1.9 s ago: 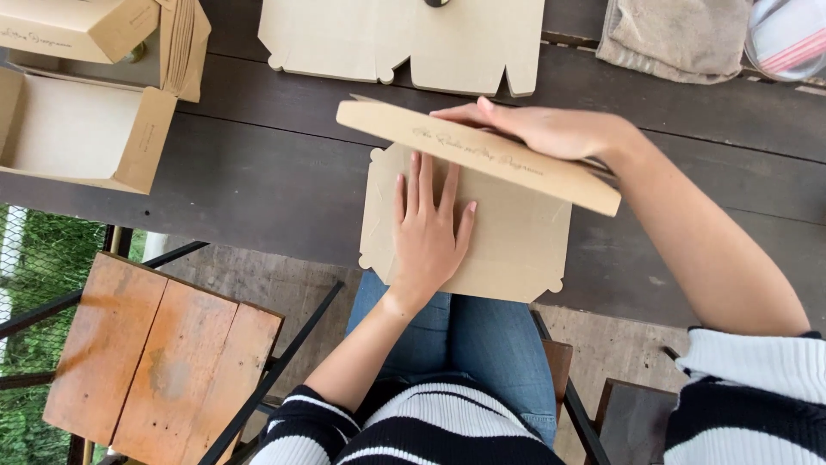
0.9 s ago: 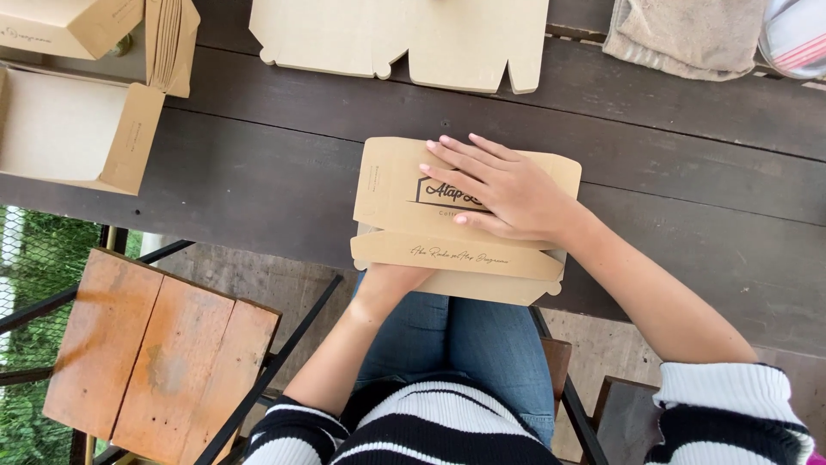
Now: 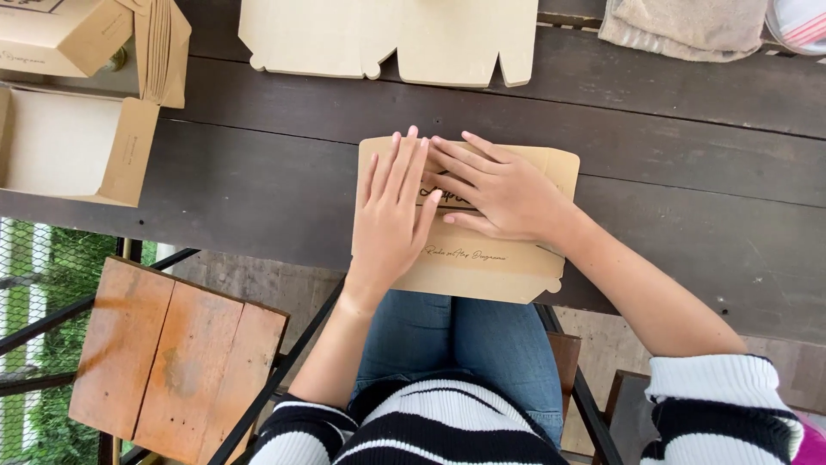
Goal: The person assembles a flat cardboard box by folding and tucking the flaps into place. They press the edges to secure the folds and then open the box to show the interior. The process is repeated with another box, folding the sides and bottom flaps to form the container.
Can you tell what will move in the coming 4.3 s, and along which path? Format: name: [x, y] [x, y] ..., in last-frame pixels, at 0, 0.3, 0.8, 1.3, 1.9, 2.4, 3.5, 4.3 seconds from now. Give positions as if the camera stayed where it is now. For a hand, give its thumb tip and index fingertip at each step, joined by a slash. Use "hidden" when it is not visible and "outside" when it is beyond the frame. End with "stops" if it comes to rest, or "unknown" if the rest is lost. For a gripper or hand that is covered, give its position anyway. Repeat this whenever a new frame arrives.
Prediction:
left hand: [440, 191]/[428, 141] [449, 190]/[428, 139] [451, 186]/[429, 138] [449, 186]/[425, 134] [447, 186]/[413, 127] [462, 196]/[403, 129] stops
right hand: [440, 222]/[426, 176] [442, 218]/[427, 176] [442, 214]/[426, 175] [459, 208]/[439, 160] [516, 198]/[504, 147] [460, 186]/[437, 144] [370, 142]/[335, 115] [492, 148]/[473, 116]

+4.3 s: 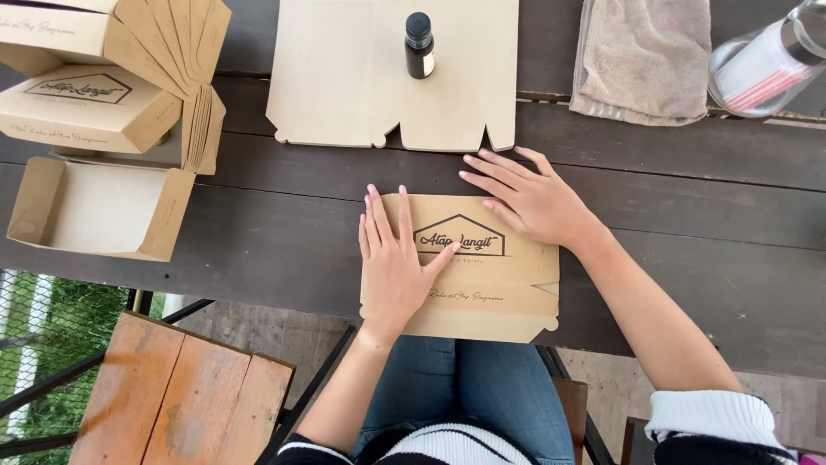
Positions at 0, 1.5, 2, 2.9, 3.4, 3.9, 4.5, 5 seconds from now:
brown cardboard takeout box blank with Atap Langit logo: [461, 265] [462, 255] [462, 257] [464, 243] [465, 243] [464, 244] [460, 259] [456, 267]
left hand: [463, 247]/[402, 187] [410, 204]/[402, 195] [411, 204]/[402, 196] [404, 200]/[394, 191] [402, 201]/[395, 191] [403, 199]/[396, 189] [436, 227]/[437, 199] [440, 210]/[439, 212]
right hand: [484, 203]/[466, 177] [493, 231]/[520, 194] [445, 233]/[472, 193] [414, 216]/[419, 183] [482, 207]/[478, 176] [526, 202]/[532, 170] [516, 204]/[526, 194] [516, 212]/[520, 216]

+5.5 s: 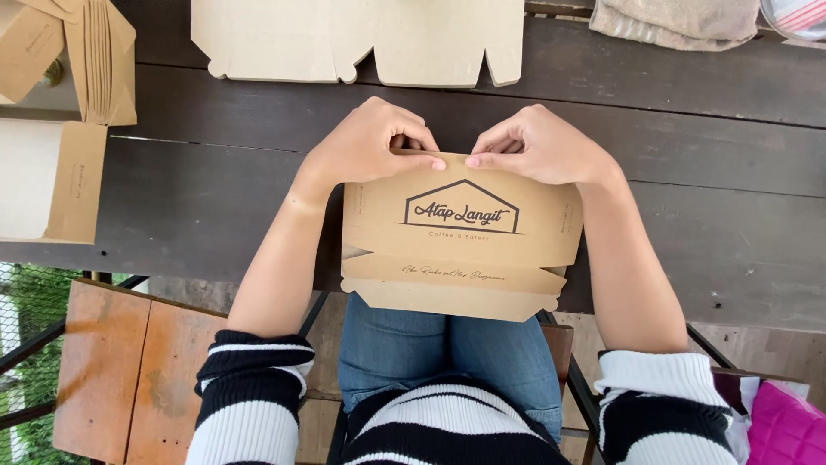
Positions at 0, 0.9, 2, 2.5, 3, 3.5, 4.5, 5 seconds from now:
brown cardboard takeout box blank with Atap Langit logo: [458, 234] [459, 233] [458, 245] [462, 245] [463, 244] [461, 225] [457, 215] [447, 192]
left hand: [438, 164]/[437, 168] [439, 155]/[434, 167] [447, 169]/[441, 176] [450, 167]/[446, 176] [452, 166]/[446, 176] [421, 138]/[412, 157] [414, 130]/[363, 146] [383, 102]/[376, 139]
right hand: [473, 164]/[464, 172] [503, 163]/[486, 167] [493, 182]/[477, 184] [480, 168]/[465, 179] [473, 167]/[460, 183] [512, 152]/[492, 163] [529, 134]/[547, 162] [591, 188]/[548, 121]

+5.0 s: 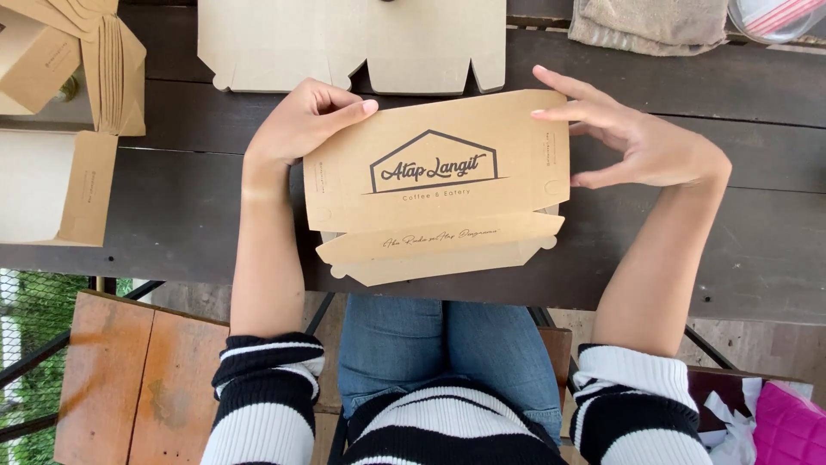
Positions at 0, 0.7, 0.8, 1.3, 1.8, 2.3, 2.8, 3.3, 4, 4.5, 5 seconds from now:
brown cardboard takeout box blank with Atap Langit logo: [439, 189] [451, 149] [457, 138] [459, 131] [462, 137] [461, 154] [464, 152] stops
left hand: [376, 105]/[371, 140] [339, 93]/[332, 50] [328, 50]/[377, 79] [384, 136]/[394, 133] [444, 298]/[453, 239] [428, 301]/[442, 268] [402, 265]/[402, 266] [404, 241]/[390, 229] [463, 289]/[469, 251] [481, 304]/[467, 251] [477, 303]/[464, 249]
right hand: [575, 182]/[531, 119] [565, 83]/[547, 81] [568, 80]/[551, 86] [562, 82]/[556, 81] [569, 159]/[584, 164] [497, 296]/[493, 269] [507, 267]/[507, 269] [507, 242]/[522, 242] [500, 237]/[527, 233] [472, 269]/[463, 247] [454, 294]/[461, 249]

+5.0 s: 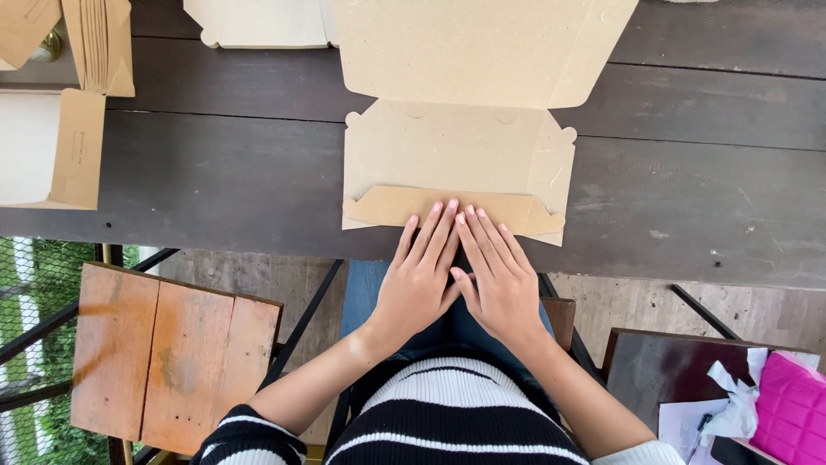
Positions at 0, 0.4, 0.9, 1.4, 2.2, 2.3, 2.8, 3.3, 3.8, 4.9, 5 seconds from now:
left hand: [475, 273]/[461, 218] [463, 275]/[442, 216] [421, 263]/[388, 211] [486, 270]/[465, 215] [504, 286]/[485, 224] [490, 286]/[472, 226] [434, 279]/[413, 227] [409, 237]/[376, 180] [421, 242]/[429, 235] [393, 243]/[412, 232] [370, 230]/[393, 226]
right hand: [451, 264]/[458, 218] [471, 261]/[476, 218] [472, 259]/[476, 219] [522, 227]/[518, 205] [529, 222]/[529, 204] [530, 223]/[529, 205] [530, 223]/[529, 205] [519, 241]/[537, 192] [501, 254]/[487, 247] [503, 254]/[486, 243] [510, 252]/[493, 246]

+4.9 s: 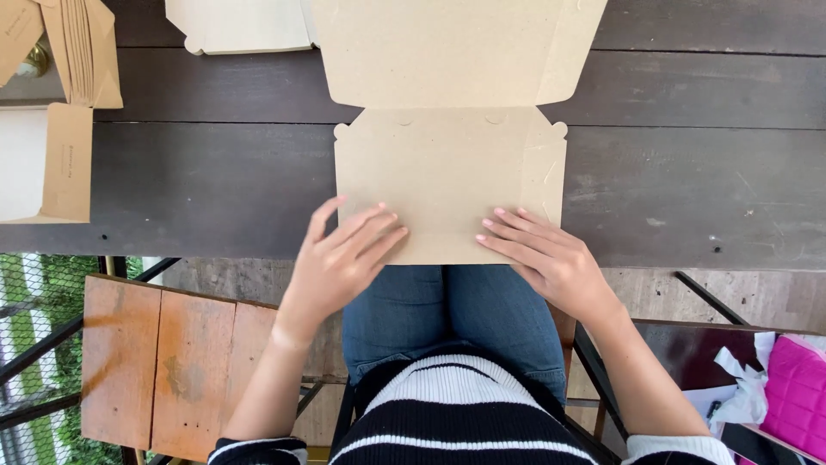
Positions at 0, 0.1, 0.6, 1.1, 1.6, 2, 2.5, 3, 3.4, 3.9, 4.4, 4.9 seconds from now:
brown cardboard takeout box blank with Atap Langit logo: [452, 119] [453, 119] [452, 146] [454, 146] [460, 124] [456, 110] [455, 101] [454, 106] [455, 104] [454, 104] stops
left hand: [386, 242]/[404, 230] [363, 230]/[385, 225] [378, 227]/[401, 227] [388, 223]/[400, 213] [382, 194]/[374, 184] [389, 168]/[366, 144] [397, 142]/[337, 82] [422, 149]/[405, 101] [454, 158]/[424, 102] stops
right hand: [497, 249]/[478, 238] [504, 246]/[486, 241] [515, 293]/[504, 289] [534, 231]/[526, 205] [542, 188]/[553, 175] [534, 157]/[570, 140] [529, 143]/[569, 127] [529, 142]/[574, 120] [522, 140]/[582, 86] [457, 153]/[466, 103] stops

